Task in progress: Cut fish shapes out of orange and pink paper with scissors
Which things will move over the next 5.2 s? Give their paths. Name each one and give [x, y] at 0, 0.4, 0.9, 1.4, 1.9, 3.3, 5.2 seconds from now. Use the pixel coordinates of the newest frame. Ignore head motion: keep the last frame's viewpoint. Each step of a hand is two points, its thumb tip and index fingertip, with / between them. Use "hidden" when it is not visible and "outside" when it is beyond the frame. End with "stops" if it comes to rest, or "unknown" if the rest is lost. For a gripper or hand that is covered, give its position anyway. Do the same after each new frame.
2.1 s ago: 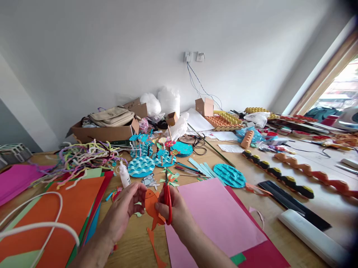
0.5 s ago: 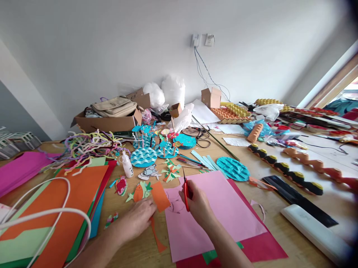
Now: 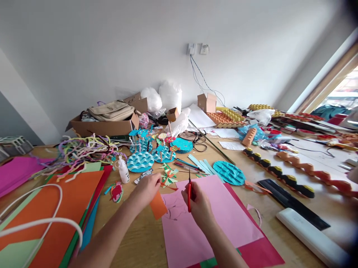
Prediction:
red-handled scissors: [190, 192] [187, 193] [184, 195] [183, 196] [186, 195] [174, 165] [141, 197]
small orange paper with a fish drawing: [158, 205] [158, 205] [159, 207] [163, 197] [170, 192] [145, 169] hidden
left hand: [163, 186]/[162, 181] [166, 190]/[167, 183] [160, 203]/[162, 196] [163, 194]/[160, 196] [163, 192]/[166, 187] [151, 170]/[152, 172] unknown
right hand: [183, 191]/[186, 194] [182, 192]/[186, 194] [180, 195]/[184, 197] [179, 195]/[183, 197] [175, 198]/[181, 198] [158, 171]/[167, 169] [136, 194]/[136, 206]

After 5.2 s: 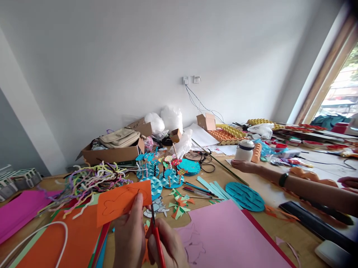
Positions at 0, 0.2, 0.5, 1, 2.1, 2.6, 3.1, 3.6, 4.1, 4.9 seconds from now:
red-handled scissors: [157, 234] [156, 233] [156, 231] [158, 232] [163, 231] stops
small orange paper with a fish drawing: hidden [124, 201] [126, 201] [128, 201] [131, 201] [130, 200] [131, 198] stops
right hand: [152, 231]/[151, 246] [152, 227]/[153, 245] [149, 222]/[152, 241] [152, 222]/[156, 244] [153, 223]/[156, 243] [156, 222]/[161, 243] [156, 222]/[160, 244] [153, 223]/[161, 244] [154, 225]/[163, 245] [151, 224]/[159, 244]

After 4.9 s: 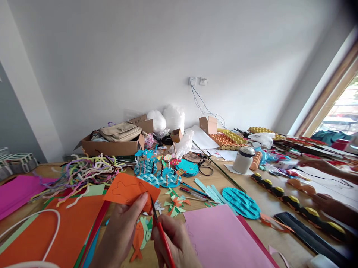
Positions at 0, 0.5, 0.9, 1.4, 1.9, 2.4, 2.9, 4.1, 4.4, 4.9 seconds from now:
right hand: [149, 221]/[155, 242] [150, 224]/[160, 244] [150, 224]/[159, 242] [149, 225]/[162, 241] [152, 222]/[160, 244] stops

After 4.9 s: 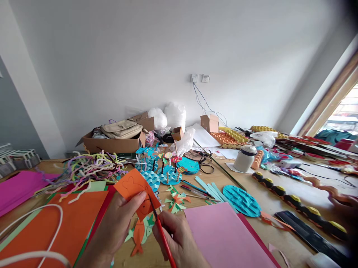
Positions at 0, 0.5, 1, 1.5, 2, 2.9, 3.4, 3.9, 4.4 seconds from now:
left hand: [146, 189]/[148, 192] [147, 188]/[148, 191] [148, 188]/[147, 193] [153, 189]/[147, 190] stops
right hand: [152, 221]/[164, 240] [152, 221]/[162, 241] [151, 221]/[160, 240] [155, 217]/[153, 237] [156, 215]/[154, 234] [158, 215]/[158, 237] [157, 214]/[161, 236] [156, 215]/[161, 237] [155, 216]/[158, 238]

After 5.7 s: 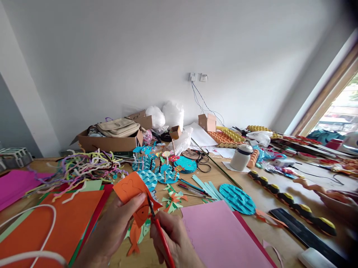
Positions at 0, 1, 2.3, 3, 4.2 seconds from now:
red-handled scissors: [157, 225] [157, 224] [190, 219] [198, 181] [168, 227]
small orange paper with a fish drawing: [135, 194] [136, 194] [141, 190] [169, 182] [153, 182]
left hand: [146, 191]/[148, 194] [146, 192]/[150, 197] [151, 194]/[147, 199] [162, 193]/[162, 202] [157, 186]/[156, 183]
right hand: [148, 220]/[158, 241] [148, 219]/[157, 241] [179, 214]/[182, 228] [181, 179]/[189, 182] [159, 216]/[163, 240]

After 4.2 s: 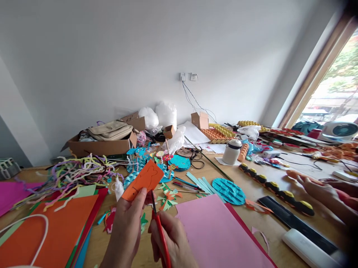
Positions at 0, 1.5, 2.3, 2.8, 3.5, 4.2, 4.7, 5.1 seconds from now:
red-handled scissors: [158, 222] [163, 221] [165, 222] [168, 225] [172, 229] [174, 232] stops
small orange paper with a fish drawing: [143, 182] [151, 184] [151, 184] [154, 184] [161, 190] [167, 192] [167, 194] [170, 197]
left hand: [147, 185]/[147, 182] [156, 189]/[157, 193] [157, 189]/[156, 186] [159, 189]/[156, 187] [158, 189]/[159, 188] [162, 190]/[163, 197] [161, 191]/[162, 200] [163, 192]/[164, 199]
right hand: [148, 213]/[154, 236] [158, 213]/[160, 230] [159, 213]/[164, 235] [159, 222]/[167, 237] [165, 233]/[172, 245] [167, 232]/[173, 249] [169, 234]/[174, 251] [170, 235]/[177, 249]

